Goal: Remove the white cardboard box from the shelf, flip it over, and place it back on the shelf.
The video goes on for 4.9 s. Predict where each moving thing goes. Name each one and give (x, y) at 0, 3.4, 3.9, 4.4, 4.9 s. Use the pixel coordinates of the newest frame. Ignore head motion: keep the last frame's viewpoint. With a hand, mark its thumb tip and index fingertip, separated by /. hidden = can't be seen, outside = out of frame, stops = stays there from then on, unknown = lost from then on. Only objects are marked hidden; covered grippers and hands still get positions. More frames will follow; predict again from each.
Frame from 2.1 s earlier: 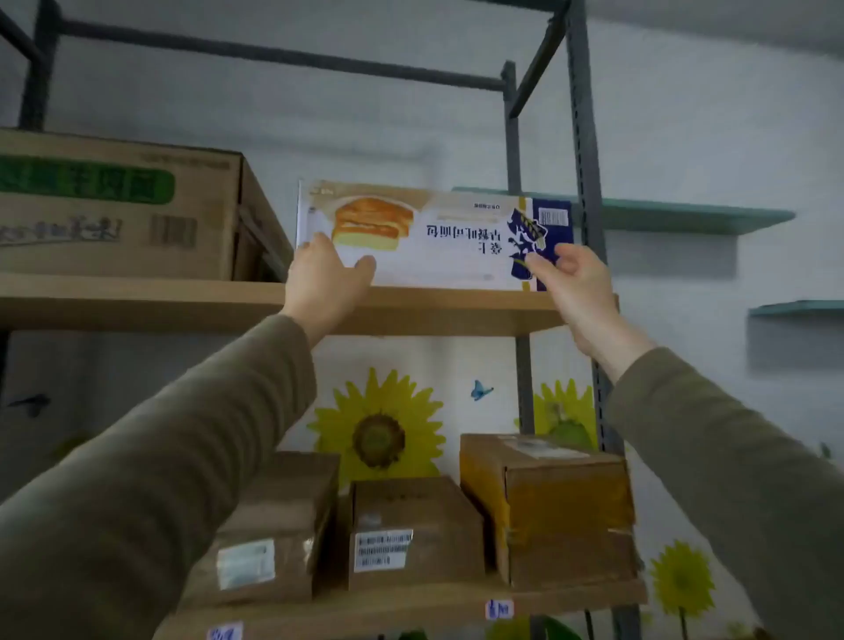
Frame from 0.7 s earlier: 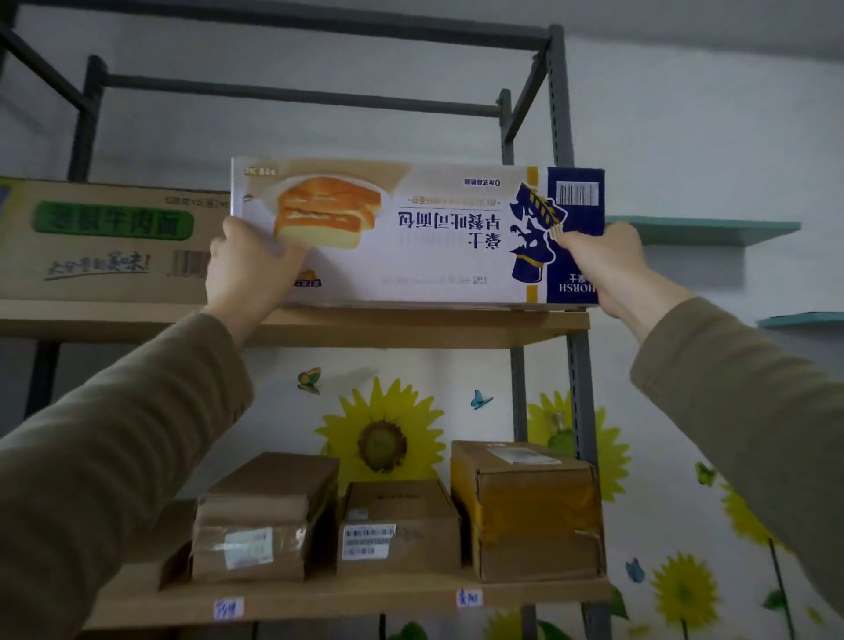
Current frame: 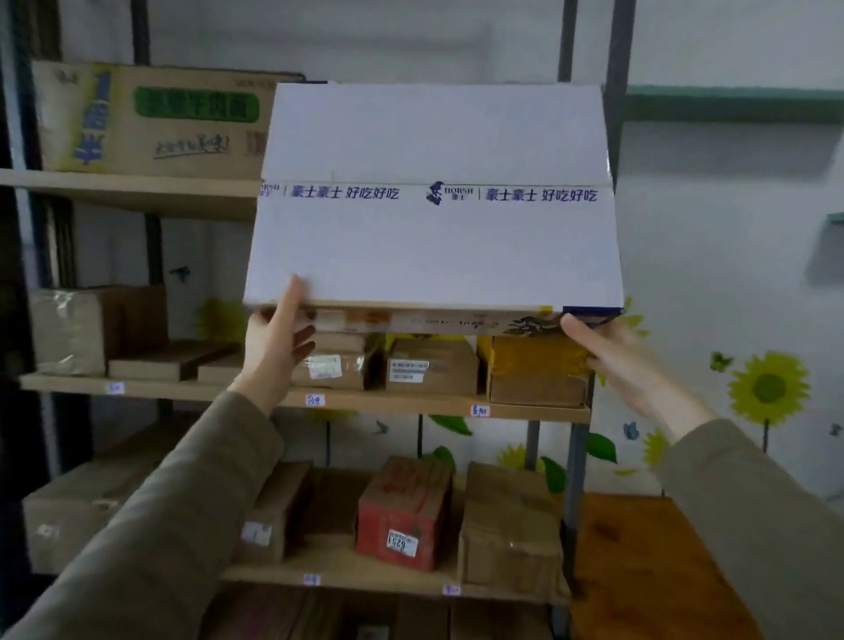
white and blue toast bread box: (435, 205) (461, 149) (459, 119) (478, 150) (481, 153)
left hand: (295, 275)/(298, 294) (242, 118)/(287, 122) (339, 88)/(331, 109) (391, 147)/(367, 154) (396, 151)/(373, 160)
right hand: (556, 315)/(556, 300) (686, 129)/(659, 144) (628, 74)/(595, 93) (594, 143)/(618, 129) (595, 146)/(615, 136)

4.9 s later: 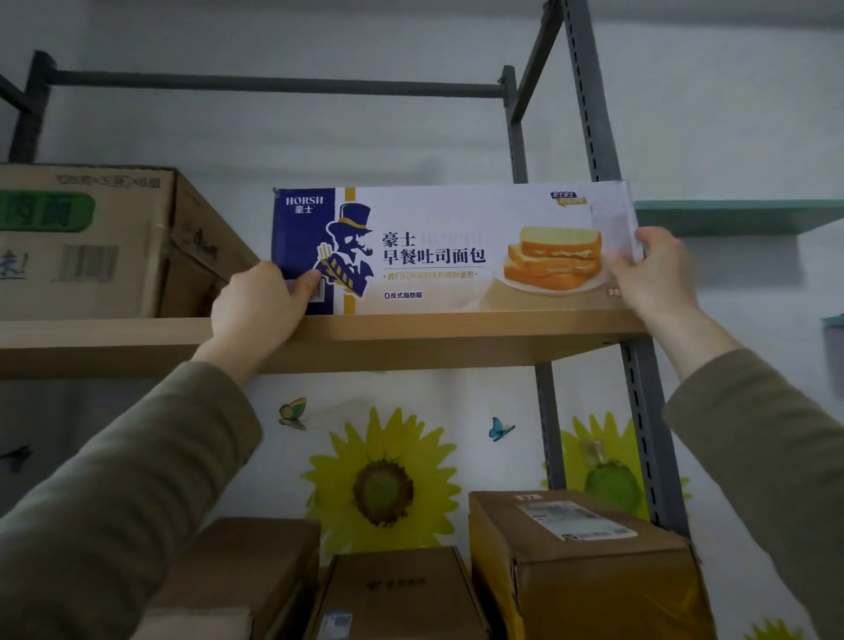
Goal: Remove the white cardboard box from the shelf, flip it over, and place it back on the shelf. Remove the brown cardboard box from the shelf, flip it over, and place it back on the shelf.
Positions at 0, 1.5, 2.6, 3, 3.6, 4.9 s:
white and blue toast bread box: (452, 251) (515, 252) stops
large brown noodle carton: (105, 241) outside outside outside outside hidden
left hand: (315, 265)/(281, 281) outside outside unknown
right hand: (610, 245)/(630, 234) (127, 245)/(183, 241) outside outside unknown

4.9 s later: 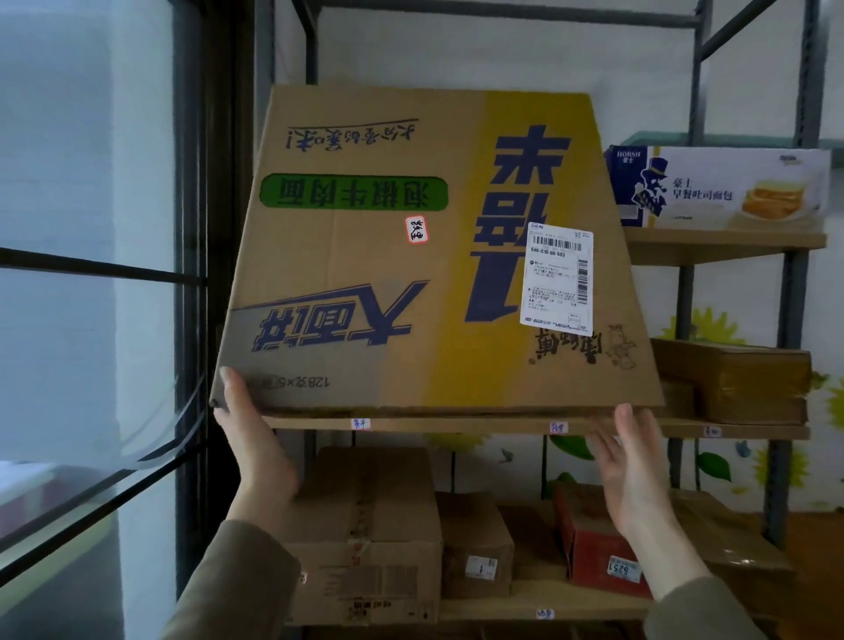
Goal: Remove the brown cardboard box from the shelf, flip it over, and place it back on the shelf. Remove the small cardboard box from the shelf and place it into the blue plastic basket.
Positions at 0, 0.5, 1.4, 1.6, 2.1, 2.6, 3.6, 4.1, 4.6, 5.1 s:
large brown noodle carton: (438, 251) (456, 203) (437, 159) (432, 164) (424, 170) (423, 172) (405, 203) stops
left hand: (227, 374)/(230, 373) (256, 237)/(223, 213) (330, 173)/(296, 153) (332, 188)/(300, 174) (328, 194)/(296, 180) (324, 202)/(300, 188) (292, 345)/(276, 342) (253, 349)/(270, 360) (282, 372)/(272, 375) (251, 366)/(270, 365)
right hand: (613, 401)/(617, 383) (643, 278)/(663, 267) (546, 183)/(569, 163) (532, 192)/(555, 169) (501, 209)/(533, 182) (504, 210)/(532, 189) (338, 338)/(343, 341) (332, 350)/(329, 354) (366, 379)/(351, 372) (354, 361)/(341, 370)

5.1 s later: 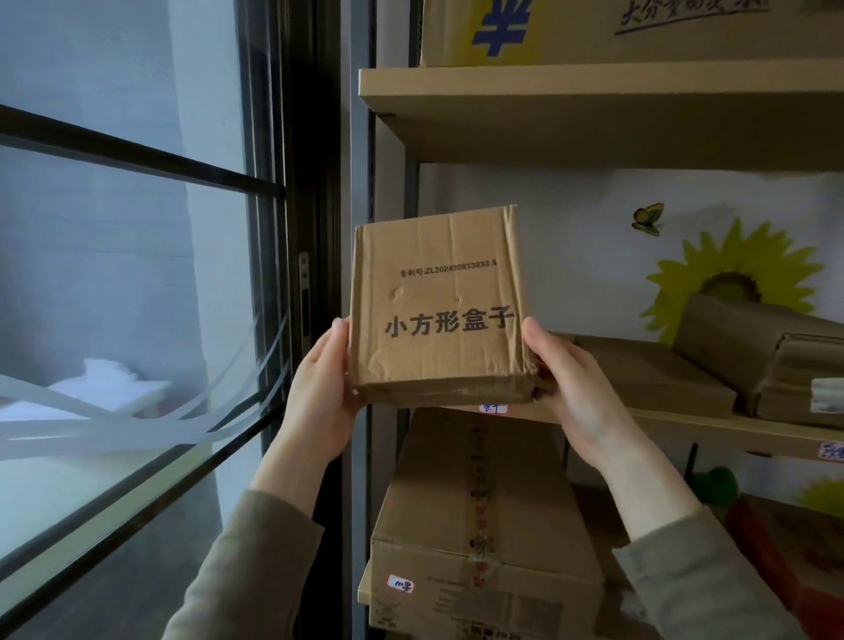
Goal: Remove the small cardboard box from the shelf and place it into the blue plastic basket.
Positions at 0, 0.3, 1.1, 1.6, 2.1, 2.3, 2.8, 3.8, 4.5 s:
small taped square cardboard box: (440, 303) (456, 311) (445, 294) (438, 294) (432, 322) (429, 318) (415, 310) stops
flat cardboard box with red-edged stickers: (543, 376) (543, 376) (543, 376) (543, 376) (543, 376) (543, 376) (528, 377) (618, 396) outside
left hand: (348, 318)/(375, 317) (388, 316)/(413, 333) (379, 306)/(394, 290) (392, 235)/(407, 244) (388, 272)/(400, 276) (384, 293)/(365, 283) (464, 401)/(473, 397) (568, 448)/(553, 415) (822, 571)/(808, 562)
right hand: (527, 327)/(487, 334) (543, 326)/(509, 322) (507, 325)/(499, 307) (470, 273)/(452, 287) (457, 289)/(442, 310) (488, 299)/(484, 308) (502, 412)/(507, 363) (686, 454)/(701, 434) outside

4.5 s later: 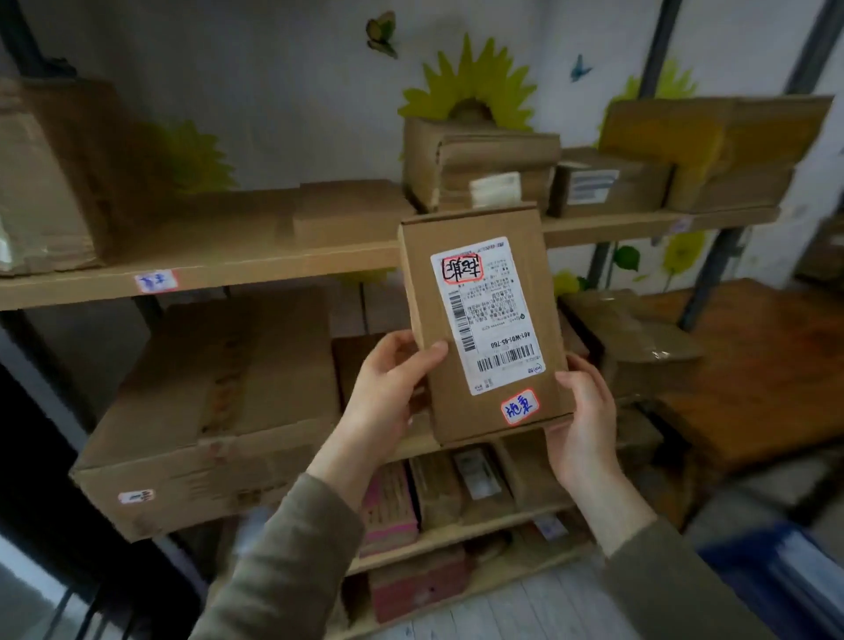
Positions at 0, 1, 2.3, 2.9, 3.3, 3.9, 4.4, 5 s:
flat cardboard box with red-edged stickers: (485, 323) outside outside (790, 585) (755, 594) stops
left hand: (441, 344)/(437, 340) outside outside (755, 574)/(750, 584) (724, 585)/(717, 591) (773, 584)/(780, 592) outside (795, 352)/(813, 365)
right hand: (552, 375)/(554, 354) outside outside (804, 616)/(798, 615) (763, 623)/(753, 618) (811, 612)/(810, 618) outside (830, 344)/(829, 345)

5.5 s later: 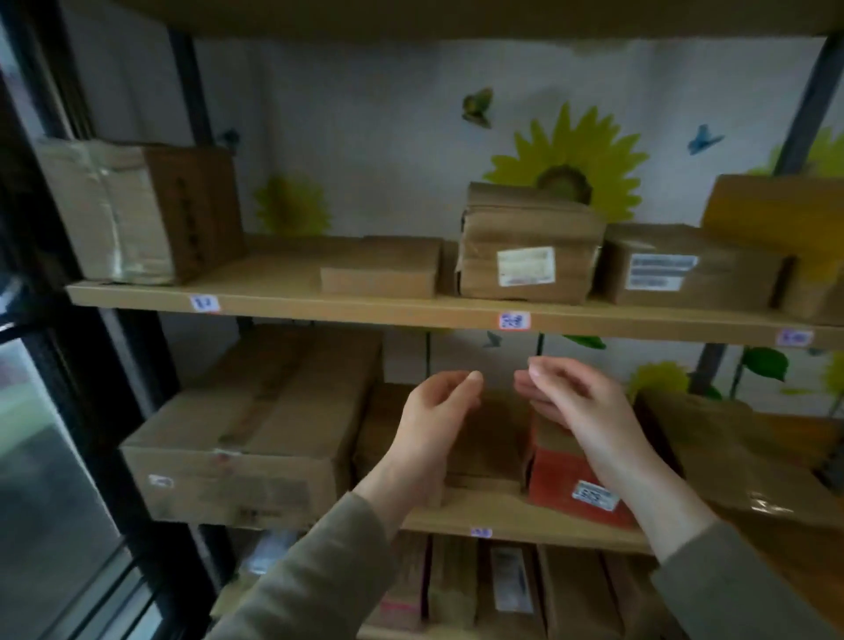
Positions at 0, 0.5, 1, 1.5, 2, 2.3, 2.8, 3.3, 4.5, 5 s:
flat cardboard box with white label: (382, 265) (352, 265) (343, 233) (336, 206) (343, 221) (345, 245) (350, 258) stops
crumpled small cardboard box with labels: (530, 244) (530, 244) (530, 244) (530, 244) (530, 244) (530, 244) (530, 244) (529, 243) (534, 206) (525, 192)
left hand: (481, 375)/(489, 379) (322, 262)/(314, 245) (295, 266)/(296, 253) (329, 269)/(318, 257) (304, 224)/(310, 239) (299, 236)/(312, 241) (338, 204)/(343, 218) (468, 221)/(478, 234) (511, 182)/(476, 221) (456, 205)/(447, 191)
right hand: (529, 368)/(520, 360) (350, 275)/(359, 244) (356, 259)/(360, 215) (401, 247)/(408, 238) (404, 230)/(407, 229) (370, 252)/(395, 242) (393, 237)/(403, 226) (566, 222)/(573, 197) (642, 206)/(611, 206) (619, 240)/(594, 226)

